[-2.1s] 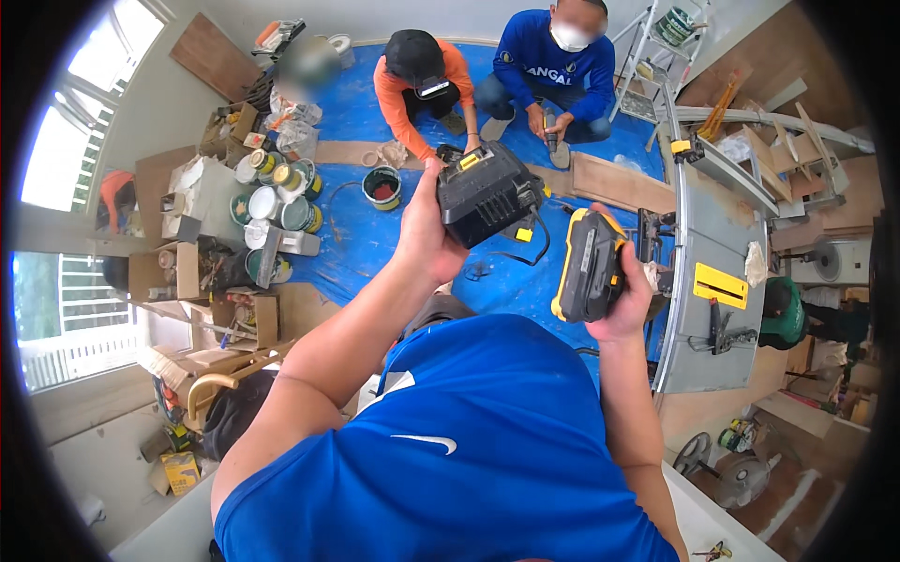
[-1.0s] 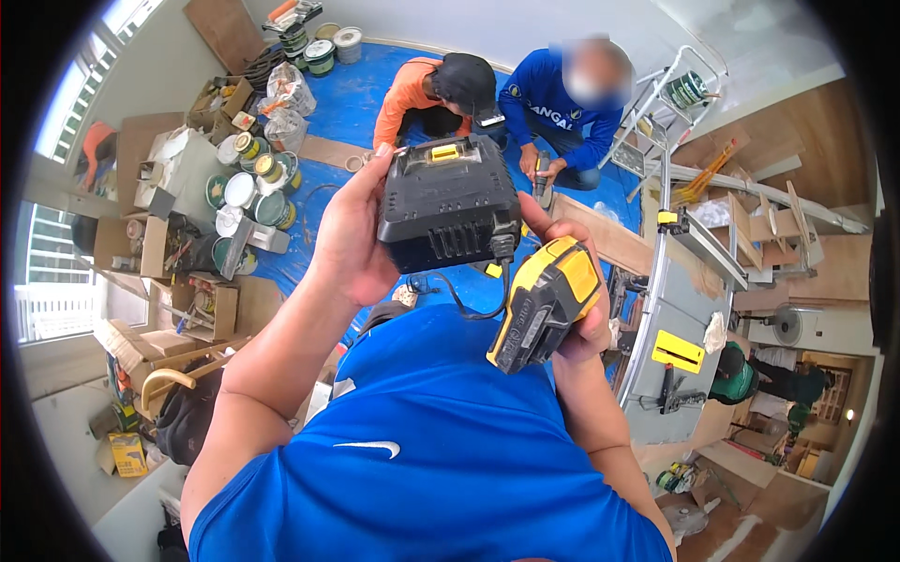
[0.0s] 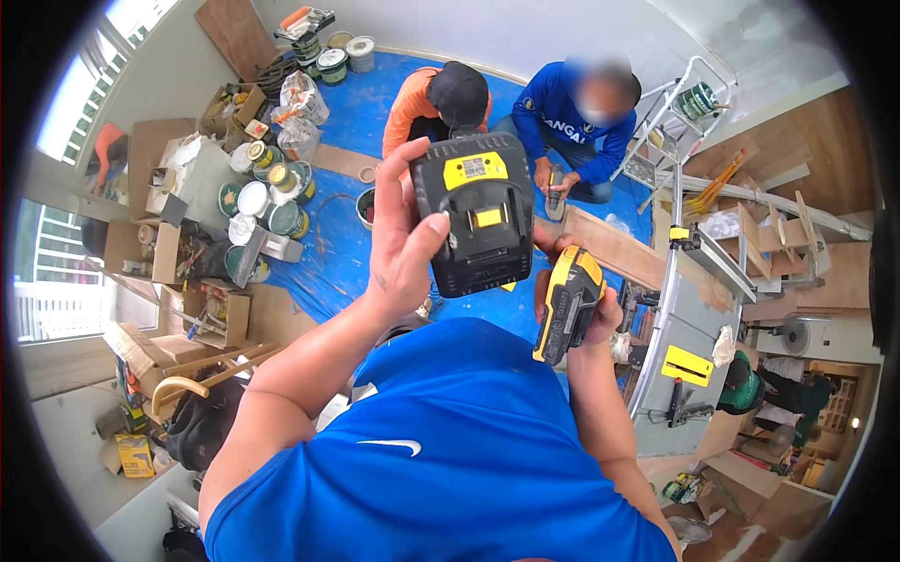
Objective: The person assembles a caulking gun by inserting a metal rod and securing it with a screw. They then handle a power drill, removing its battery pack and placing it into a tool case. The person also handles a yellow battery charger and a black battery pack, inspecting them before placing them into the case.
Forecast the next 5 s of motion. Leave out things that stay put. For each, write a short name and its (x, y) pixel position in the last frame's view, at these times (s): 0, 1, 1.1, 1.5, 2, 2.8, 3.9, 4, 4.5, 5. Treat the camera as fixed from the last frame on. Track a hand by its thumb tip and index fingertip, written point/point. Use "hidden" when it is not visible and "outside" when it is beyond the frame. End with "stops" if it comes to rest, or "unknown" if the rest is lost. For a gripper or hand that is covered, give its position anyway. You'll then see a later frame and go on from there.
black battery charger with cord: (475, 214) (459, 215) (457, 214) (410, 176) (347, 180) (371, 200) (452, 267) (463, 266) (482, 267) (538, 250)
black and yellow battery pack: (568, 305) (545, 299) (545, 299) (583, 272) (576, 286) (594, 309) (684, 309) (684, 308) (681, 308) (693, 310)
left hand: (439, 219)/(418, 141) (427, 236)/(405, 150) (427, 235)/(404, 149) (360, 156)/(368, 114) (301, 155)/(330, 150) (341, 171)/(361, 174) (427, 243)/(438, 242) (439, 243)/(448, 241) (458, 240)/(467, 235) (500, 230)/(514, 220)
right hand: (617, 296)/(556, 236) (595, 290)/(540, 236) (596, 291)/(540, 235) (632, 258)/(584, 223) (607, 274)/(587, 266) (620, 306)/(609, 298) (700, 308)/(690, 310) (701, 306)/(690, 309) (699, 310)/(693, 322) (571, 287)/(567, 239)

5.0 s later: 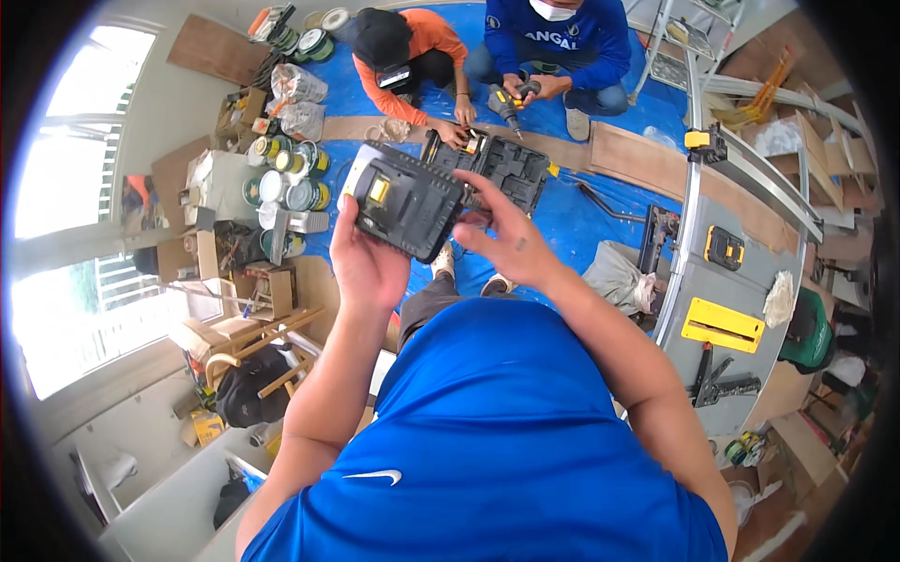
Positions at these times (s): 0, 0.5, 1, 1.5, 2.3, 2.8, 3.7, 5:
black battery charger with cord: (405, 202) (387, 351) (355, 391) (372, 375) (388, 348) (393, 357) (385, 352) (424, 351)
left hand: (342, 197)/(376, 176) (291, 269)/(410, 262) (375, 385)/(446, 355) (421, 315)/(425, 140) (434, 301)/(478, 162) (448, 333)/(526, 243) (460, 315)/(502, 198) (443, 338)/(484, 173)
right hand: (458, 240)/(463, 176) (398, 325)/(385, 271) (441, 292)/(451, 250) (435, 260)/(433, 262) (498, 270)/(503, 269) (476, 192)/(492, 196) (545, 290)/(547, 279) (491, 300)/(500, 286)

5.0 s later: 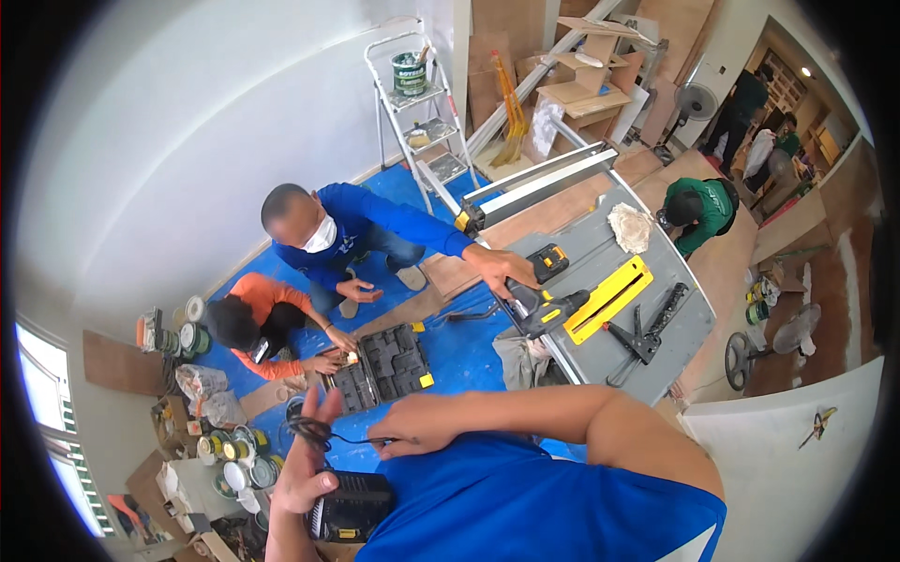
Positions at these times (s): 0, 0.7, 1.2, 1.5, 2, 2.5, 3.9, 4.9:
black battery charger with cord: (350, 507) (342, 493) (331, 495) (301, 497) (318, 371) (417, 416) (415, 386) (412, 394)
left hand: (338, 491)/(317, 395) (334, 472)/(306, 404) (288, 461)/(307, 456) (235, 466)/(249, 462) (283, 374)/(294, 379) (396, 423)/(390, 427) (404, 389)/(399, 400) (401, 398)/(396, 394)
right hand: (386, 457)/(388, 446) (368, 454)/(375, 442) (316, 464)/(270, 411) (323, 501)/(292, 467) (316, 378)/(305, 352) (399, 394)/(408, 396) (419, 383)/(422, 357) (390, 391)/(390, 390)

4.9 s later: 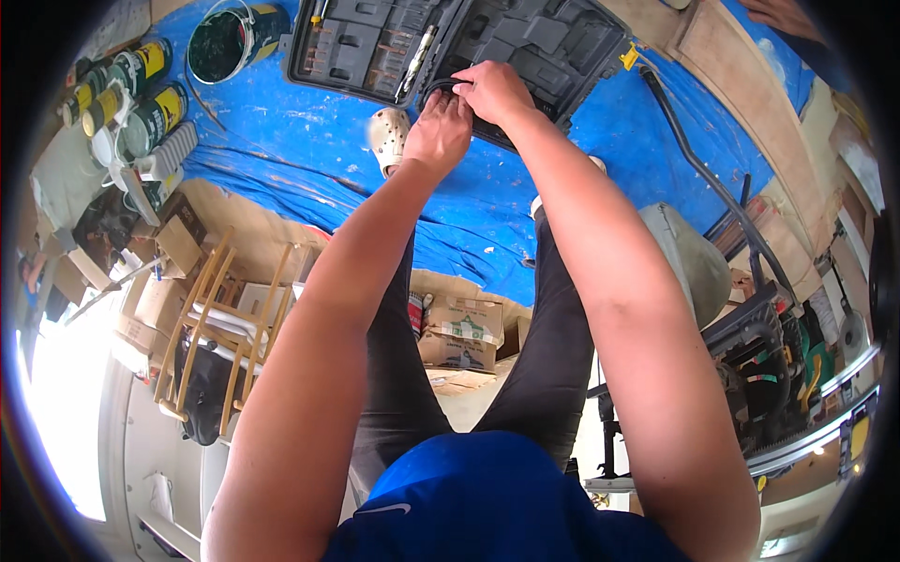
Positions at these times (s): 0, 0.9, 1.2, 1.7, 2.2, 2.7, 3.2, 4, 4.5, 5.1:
black battery charger with cord: (487, 124) (486, 123) (495, 121) (486, 122) (521, 114) (485, 114) (509, 112) stops
black and yellow battery pack: hidden hidden hidden hidden hidden hidden hidden (782, 470) (774, 484) (542, 88)
left hand: (462, 117)/(460, 99) (467, 110)/(442, 75) (461, 99)/(438, 89) (452, 96)/(442, 98) (444, 84)/(426, 92) (436, 91)/(406, 95) (415, 89)/(412, 84) (430, 74)/(424, 70) (461, 92)/(448, 82) (467, 97)/(451, 87)
right hand: (456, 88)/(455, 78) (461, 80)/(469, 69) (478, 94)/(478, 75) (466, 86)/(472, 82) (454, 86)/(461, 87) (453, 79)/(471, 71) (445, 78)/(447, 76) (783, 470)/(782, 456) (781, 496)/(784, 490) (542, 117)/(549, 63)

